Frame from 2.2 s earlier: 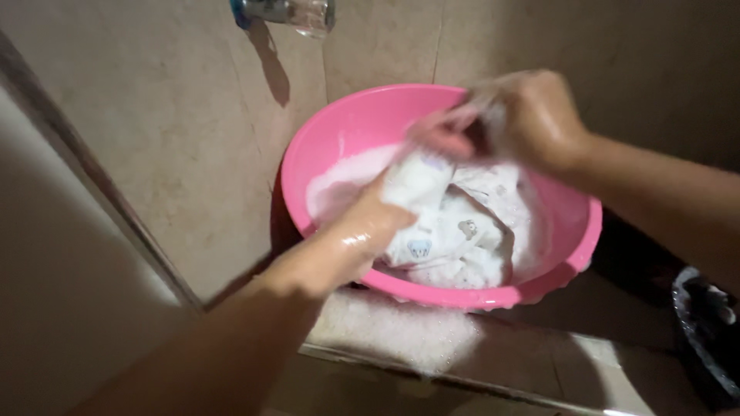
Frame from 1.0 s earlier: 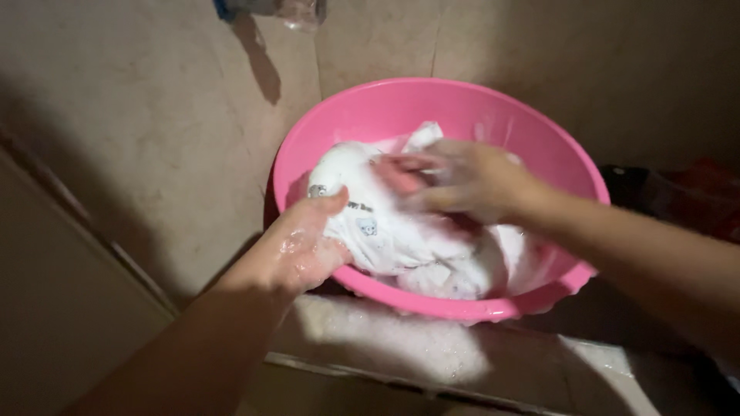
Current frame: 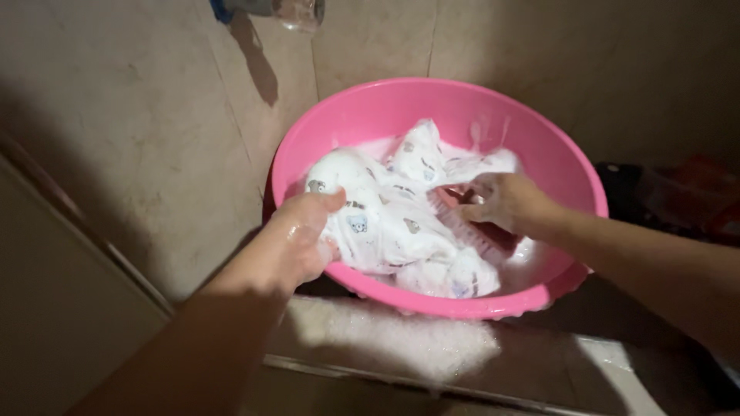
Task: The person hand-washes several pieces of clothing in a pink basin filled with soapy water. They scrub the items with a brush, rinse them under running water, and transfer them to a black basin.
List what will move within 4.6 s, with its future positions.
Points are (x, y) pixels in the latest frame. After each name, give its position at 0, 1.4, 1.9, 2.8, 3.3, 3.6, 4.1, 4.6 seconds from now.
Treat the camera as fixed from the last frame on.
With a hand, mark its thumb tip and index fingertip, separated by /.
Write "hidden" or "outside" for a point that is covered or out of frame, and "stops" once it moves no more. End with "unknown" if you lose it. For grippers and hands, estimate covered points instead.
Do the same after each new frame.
white bear-print cloth: (399, 220) (410, 216) (404, 216) (418, 217) (428, 210) (426, 216) (399, 223) (401, 233)
pink scrub brush: (472, 222) (485, 226) (457, 221) (528, 205) (517, 217) (513, 213) (502, 213) (461, 191)
left hand: (343, 193)/(353, 189) (359, 195)/(360, 194) (363, 201)/(365, 199) (367, 203)/(375, 196) (422, 158)/(412, 152) (432, 159)/(421, 164) (373, 140)/(373, 142) (361, 153)/(373, 153)
right hand: (443, 212)/(459, 190) (455, 208)/(476, 222) (433, 209)/(453, 220) (512, 202)/(536, 187) (503, 215)/(514, 203) (521, 208)/(529, 198) (499, 221)/(498, 189) (435, 193)/(447, 178)

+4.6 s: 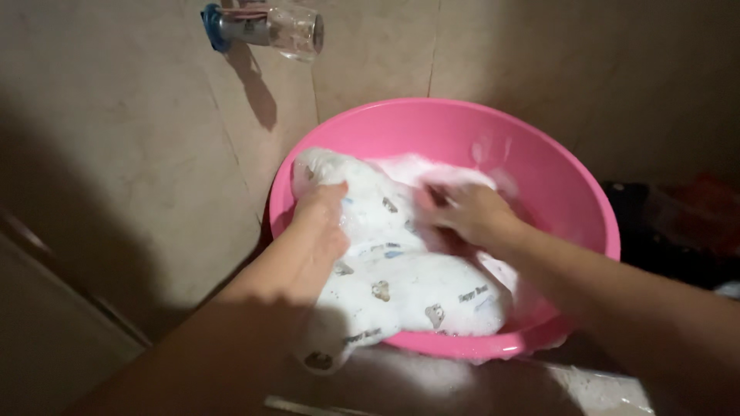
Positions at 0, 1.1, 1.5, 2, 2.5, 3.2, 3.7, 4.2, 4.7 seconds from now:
white bear-print cloth: (387, 260) (388, 261) (394, 263) (392, 262) (351, 278) (375, 252) (388, 240) (343, 189) (343, 189)
pink scrub brush: (445, 217) (411, 201) (402, 204) (482, 226) (368, 260) (468, 260) (489, 242) (719, 154) outside
left hand: (343, 181)/(356, 179) (330, 186)/(338, 180) (337, 185)/(341, 181) (357, 183)/(357, 188) (324, 247)/(285, 228) (316, 232)/(295, 235) (333, 226)/(314, 210) (689, 153)/(653, 135) (735, 187)/(734, 180)
right hand: (419, 220)/(430, 204) (391, 197)/(410, 175) (390, 204)/(404, 179) (471, 231)/(469, 223) (367, 262)/(398, 238) (450, 252)/(459, 237) (483, 233)/(504, 223) (691, 175)/(670, 176) (736, 218)/(739, 199)

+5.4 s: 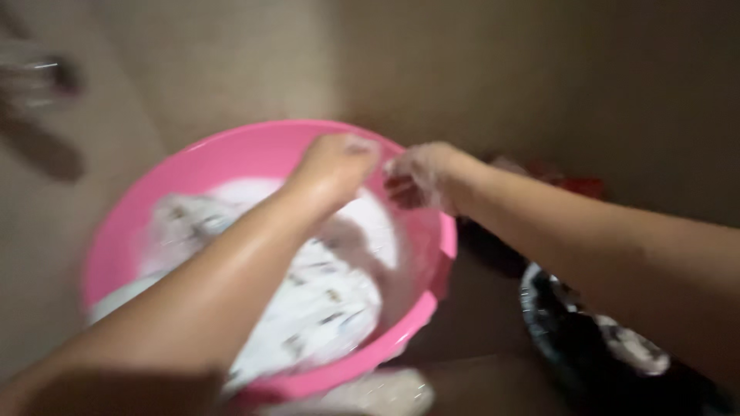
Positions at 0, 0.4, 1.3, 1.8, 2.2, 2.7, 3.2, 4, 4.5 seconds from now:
white bear-print cloth: (295, 295) (258, 296) (252, 260) (268, 254) (267, 255) (253, 245) (264, 244) (271, 214) (297, 196)
left hand: (367, 157)/(370, 159) (251, 222)/(223, 231) (244, 134)/(287, 139) (268, 117)/(283, 122) (258, 92)/(252, 103) (246, 88)/(212, 107) (261, 190)/(221, 144) (330, 190)/(315, 172) (304, 107)/(306, 111)
right hand: (393, 164)/(389, 177) (302, 262)/(300, 260) (338, 128)/(288, 153) (296, 128)/(287, 143) (290, 117)/(284, 125) (297, 179)/(290, 180) (317, 170)/(307, 166) (321, 139)/(307, 151) (325, 99)/(292, 126)

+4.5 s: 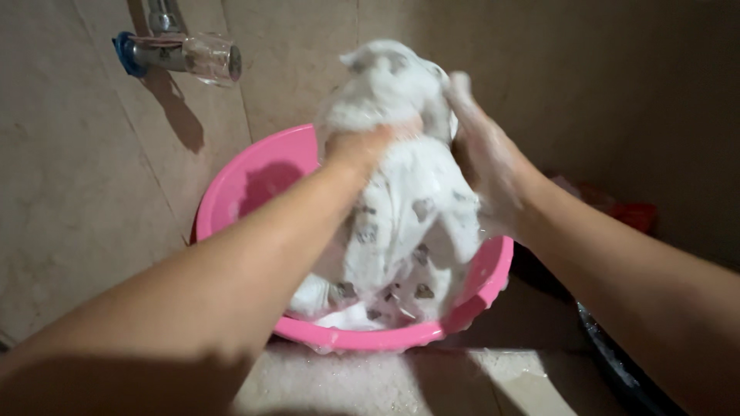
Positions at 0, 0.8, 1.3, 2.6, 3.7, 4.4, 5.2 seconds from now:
white bear-print cloth: (399, 185) (421, 134) (397, 105) (442, 110) outside outside outside
left hand: (406, 112)/(399, 116) (416, 60)/(402, 62) (464, 48)/(448, 47) (446, 117)/(413, 79) outside outside/(727, 181) outside
right hand: (444, 105)/(402, 126) (444, 71)/(427, 74) (440, 88)/(431, 46) (472, 26)/(463, 33) outside outside outside

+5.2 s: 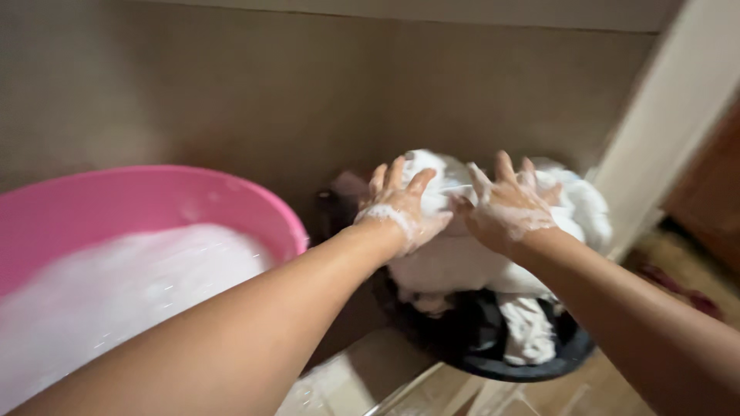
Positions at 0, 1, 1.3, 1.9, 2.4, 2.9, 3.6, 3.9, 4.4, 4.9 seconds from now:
white bear-print cloth: (480, 243) hidden hidden hidden hidden hidden (191, 299) stops
gray sock with white stripes: hidden outside (84, 394) (45, 325) (127, 318) (133, 392) (121, 317) (56, 354) (136, 381) (101, 331)
left hand: (448, 221)/(431, 171) outside (79, 394)/(57, 356) outside (146, 322)/(153, 324) (140, 388)/(134, 389) (95, 299)/(123, 298) (61, 295)/(110, 288) (130, 398)/(119, 410) (45, 303)/(72, 299)
right hand: (453, 197)/(470, 165) outside (61, 353)/(52, 362) (59, 329)/(52, 345) (107, 290)/(103, 308) (133, 298)/(131, 314) (45, 255)/(75, 273) outside/(14, 310) (203, 299)/(207, 311) (97, 325)/(101, 348)

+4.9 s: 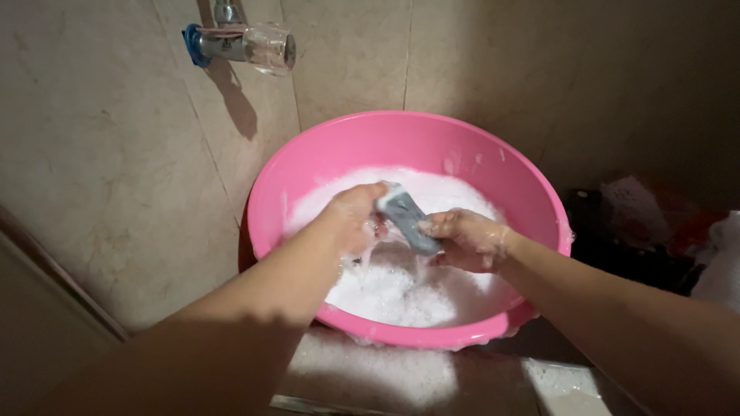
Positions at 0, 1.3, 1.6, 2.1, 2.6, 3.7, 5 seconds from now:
gray sock with white stripes: (408, 221) (368, 219) (361, 284) (400, 201) (417, 200) (525, 179) hidden
left hand: (385, 183)/(396, 188) (335, 160)/(352, 175) (379, 242)/(359, 245) (367, 176)/(370, 191) (416, 187)/(426, 200) (515, 183)/(520, 164) outside
right hand: (418, 216)/(405, 233) (457, 231)/(451, 224) (455, 260)/(454, 259) (417, 186)/(413, 203) (407, 159)/(414, 166) (516, 167)/(501, 170) outside

